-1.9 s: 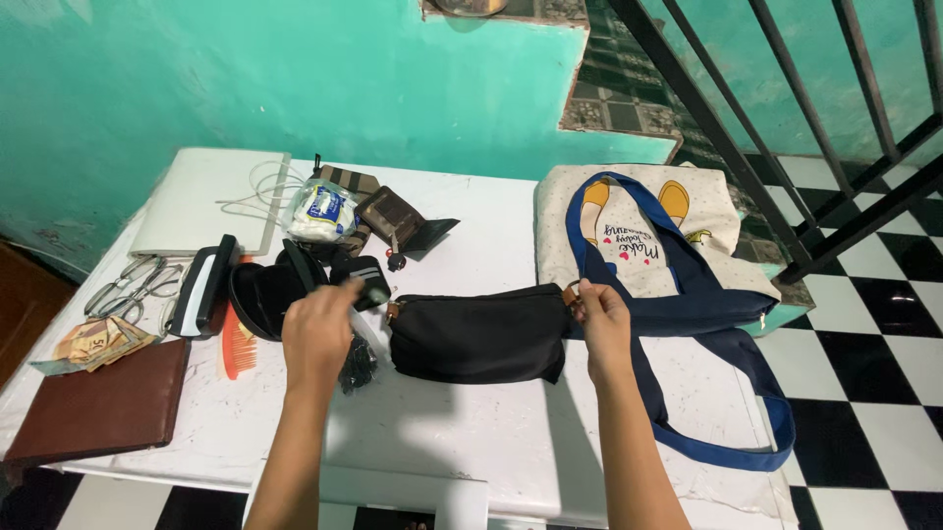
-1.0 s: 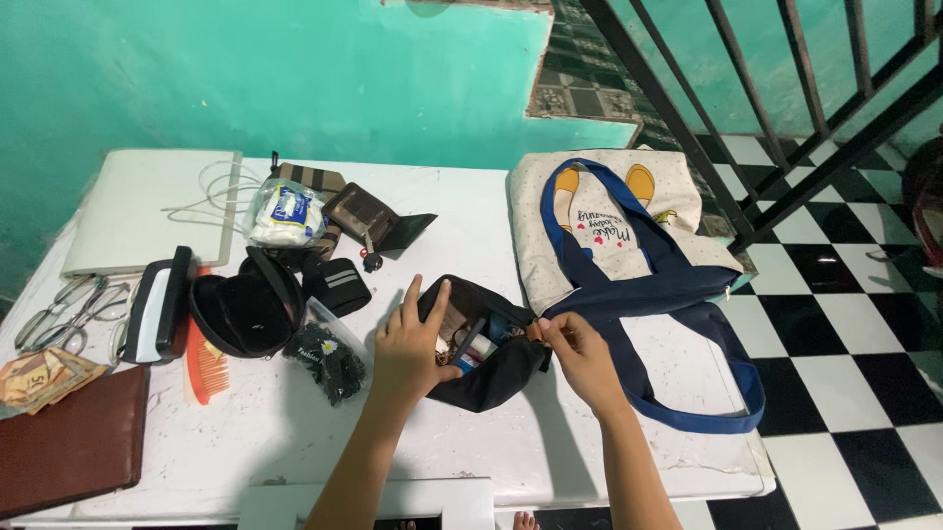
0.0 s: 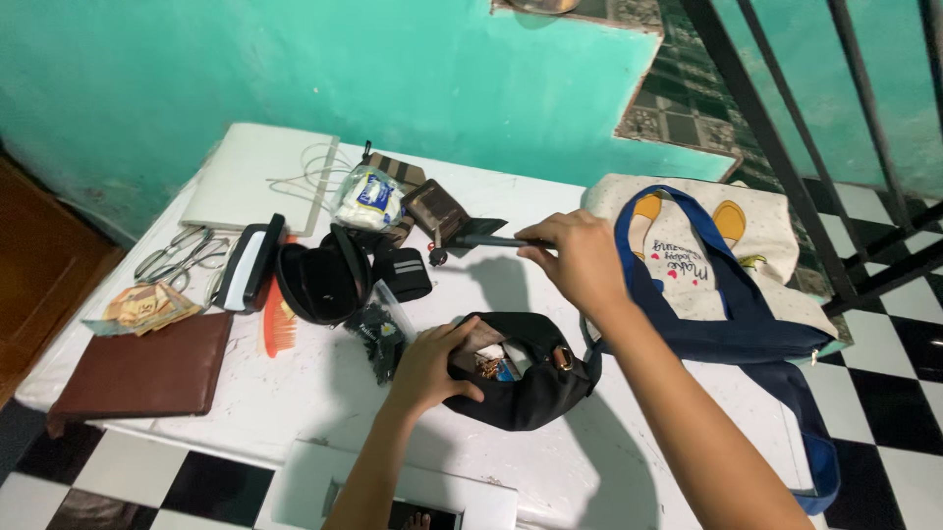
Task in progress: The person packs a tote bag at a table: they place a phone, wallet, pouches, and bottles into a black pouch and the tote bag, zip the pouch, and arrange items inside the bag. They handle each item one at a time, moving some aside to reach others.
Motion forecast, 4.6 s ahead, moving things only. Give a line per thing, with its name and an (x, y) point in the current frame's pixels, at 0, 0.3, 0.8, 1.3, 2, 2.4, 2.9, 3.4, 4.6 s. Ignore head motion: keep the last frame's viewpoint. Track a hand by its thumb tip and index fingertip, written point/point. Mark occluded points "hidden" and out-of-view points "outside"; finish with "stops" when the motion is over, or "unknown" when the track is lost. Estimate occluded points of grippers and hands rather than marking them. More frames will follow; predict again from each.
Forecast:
black zip pouch: (516, 371) (506, 370) (513, 372) (512, 368) (513, 380) (494, 395) (497, 389) (496, 393) (498, 372)
dark pen: (504, 241) (456, 279) stops
gold hair claw clip: (489, 367) (489, 367) (489, 367) (489, 358) (490, 343) (456, 365) (300, 344) (281, 360) (281, 360)
left hand: (482, 405)/(475, 315) (482, 402)/(469, 316) (480, 401)/(470, 316) (483, 403)/(471, 310) (503, 377)/(476, 311) (442, 350)/(439, 331) (292, 341)/(279, 334) (399, 351)/(386, 335) (458, 352)/(460, 339)
right hand: (525, 260)/(528, 247) (469, 292)/(465, 276) (468, 255)/(470, 218) (490, 373)/(494, 374) (489, 321)/(498, 312) (473, 341)/(477, 314) (455, 349)/(459, 336) (462, 349)/(464, 329) (478, 327)/(475, 310)

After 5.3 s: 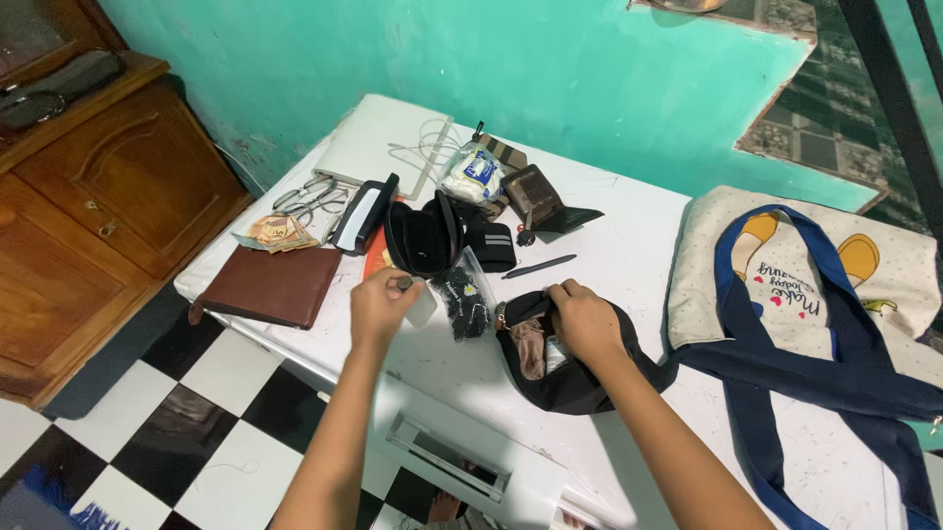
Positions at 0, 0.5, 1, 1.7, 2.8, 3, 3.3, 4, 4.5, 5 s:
blue roll-on deodorant: hidden hidden (558, 352) (334, 270) (336, 293) stops
purple sunscreen tube: hidden hidden hidden hidden hidden (585, 372) (578, 363) (583, 365) (477, 282) (362, 319)
left hand: (420, 284)/(406, 278) (506, 312)/(497, 307) (583, 364)/(570, 333) (343, 290)/(348, 278) (584, 362)/(600, 336) (589, 385)/(622, 337) (582, 386)/(584, 325) (583, 356)/(583, 335) (470, 275)/(471, 247) (344, 314)/(337, 290)
right hand: (558, 313)/(551, 292) (551, 306)/(551, 292) (576, 325)/(584, 307) (563, 309)/(574, 295) (612, 340)/(615, 306) (635, 342)/(639, 322) (630, 339)/(635, 323) (627, 334)/(633, 322) (595, 333)/(618, 295) (523, 340)/(545, 304)

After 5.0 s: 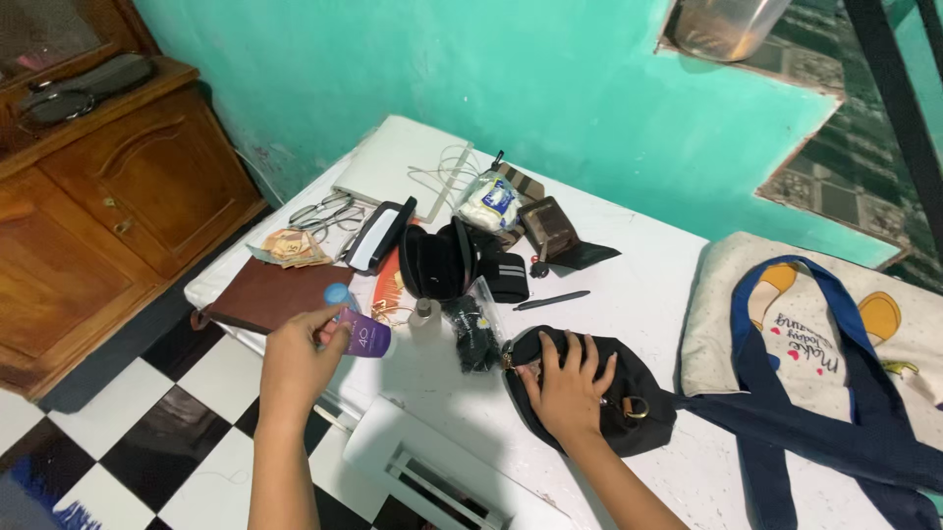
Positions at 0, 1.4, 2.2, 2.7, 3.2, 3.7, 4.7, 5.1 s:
black zip pouch: (586, 392) (581, 397) (577, 395) (568, 385) (577, 383) (613, 351) stops
purple sunscreen tube: (362, 334) (389, 305) stops
white lotion bottle: hidden hidden (578, 386) (561, 371) (580, 367) (514, 309) (526, 288) (526, 288)
left hand: (345, 330)/(340, 305) (375, 305)/(377, 263) (589, 409)/(560, 366) (577, 381)/(571, 361) (562, 394)/(574, 347) (511, 313)/(505, 299) (615, 346)/(614, 327) (627, 351)/(615, 341)
right hand: (521, 370)/(546, 335) (562, 388)/(571, 332) (620, 399)/(620, 364) (592, 384)/(605, 336) (635, 357)/(615, 339) (654, 362)/(642, 345) (656, 355)/(657, 346) (653, 351)/(662, 350)

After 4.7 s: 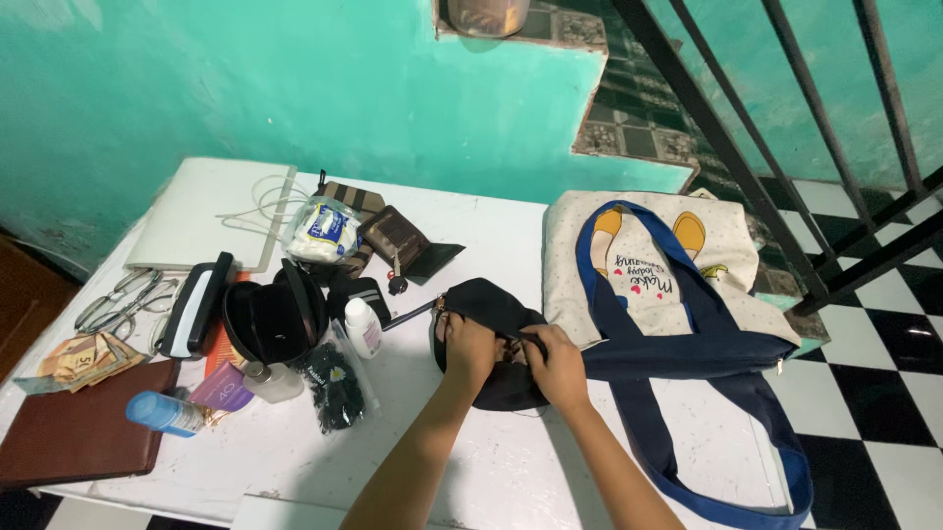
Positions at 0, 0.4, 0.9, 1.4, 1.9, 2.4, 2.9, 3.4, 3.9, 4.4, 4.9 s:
black zip pouch: (494, 344) (501, 345) (494, 354) (485, 351) (489, 352) (497, 348) (499, 359) (492, 356) (494, 358) (499, 365) (506, 373)
small white tube: hidden hidden (452, 347) (436, 343) (419, 338) stops
small blue-capped bottle: hidden hidden hidden hidden hidden hidden (517, 359) (418, 278) (411, 284) (405, 290) (405, 290)
left hand: (499, 337)/(492, 318) (511, 337)/(498, 331) (464, 361)/(465, 324) (410, 285)/(412, 283) (450, 322)/(447, 320) (519, 367)/(513, 330) (511, 377)/(501, 344) (423, 291)/(414, 266) (401, 290)/(400, 268) (520, 383)/(522, 368) (540, 383)/(542, 369)
right hand: (530, 339)/(528, 329) (529, 332)/(537, 328) (519, 338)/(528, 327) (509, 345)/(518, 335) (507, 343)/(515, 333) (538, 340)/(545, 317) (548, 355)/(545, 336) (542, 352)/(543, 343) (541, 353)/(543, 341) (548, 364)/(541, 340) (570, 381)/(572, 357)

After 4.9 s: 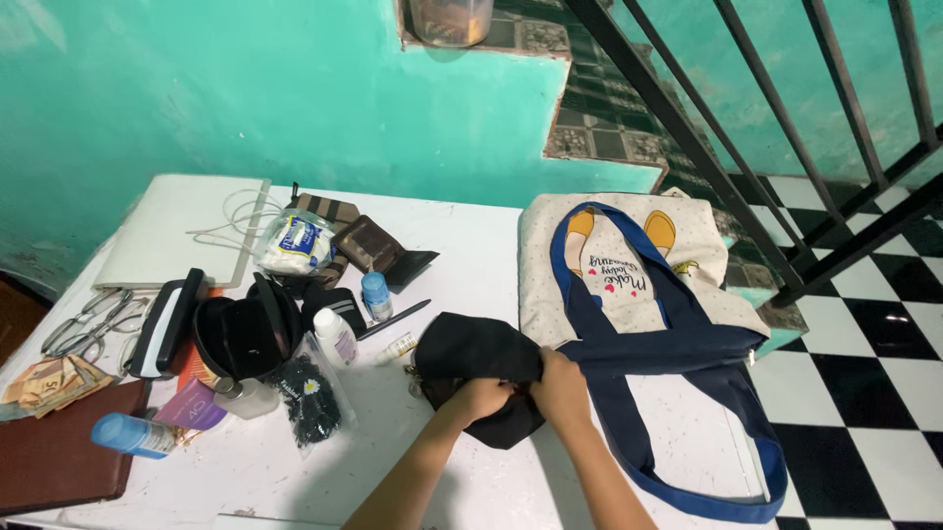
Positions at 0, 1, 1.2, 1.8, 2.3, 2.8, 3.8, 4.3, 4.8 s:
black zip pouch: (477, 375) (491, 350) (500, 323) (493, 345) (479, 355) (447, 399) (515, 394) (519, 388) (503, 392)
left hand: (513, 383)/(514, 369) (506, 363)/(500, 330) (501, 361)/(487, 320) (447, 397)/(459, 386) (399, 388)/(393, 369) (395, 390)/(389, 364) (440, 429)/(441, 399) (440, 436)/(446, 423) (441, 421)/(428, 422)
right hand: (538, 379)/(539, 356) (556, 341)/(541, 311) (574, 316)/(556, 284) (513, 383)/(525, 320) (507, 381)/(522, 345) (457, 396)/(474, 390) (545, 450)/(554, 411) (458, 422)/(463, 434) (498, 446)/(503, 447)

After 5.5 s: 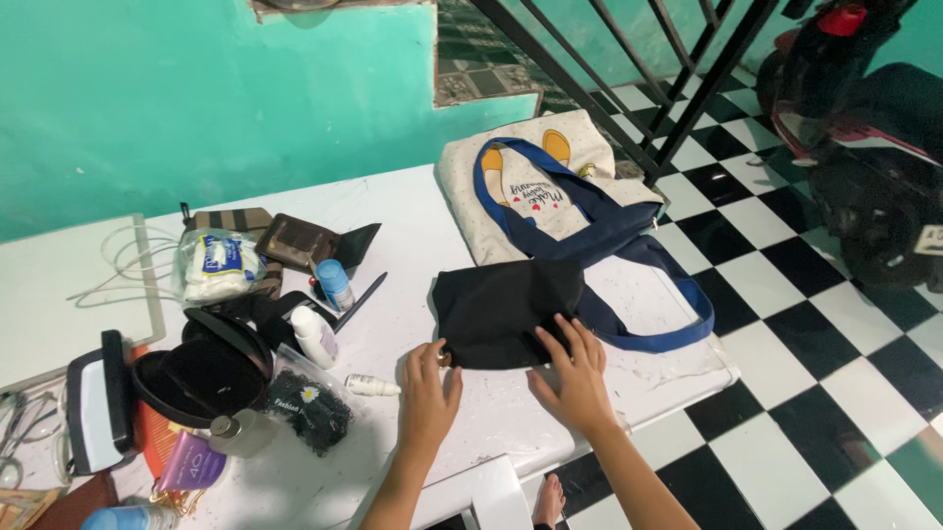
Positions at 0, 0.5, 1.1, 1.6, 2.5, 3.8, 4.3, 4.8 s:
black zip pouch: (507, 312) (522, 302) (426, 222) (414, 219) (434, 220) stops
phone with blue screen: hidden hidden hidden hidden (681, 255) (725, 255) stops
cream tote bag with navy straps: (545, 196) (545, 196) (545, 196) (545, 196) (574, 194) (584, 210) (580, 212) (576, 215)
left hand: (455, 369)/(440, 343) (460, 367)/(428, 329) (444, 367)/(439, 352) (439, 364)/(434, 351) (593, 266)/(584, 246) (686, 250)/(679, 254) (669, 248)/(661, 259) (662, 253)/(652, 255)
right hand: (539, 373)/(544, 333) (558, 279)/(557, 279) (407, 210)/(406, 184) (428, 258)/(424, 235) (663, 244)/(675, 231) (681, 246)/(684, 246) (686, 244)/(690, 245) (685, 251)/(691, 252)

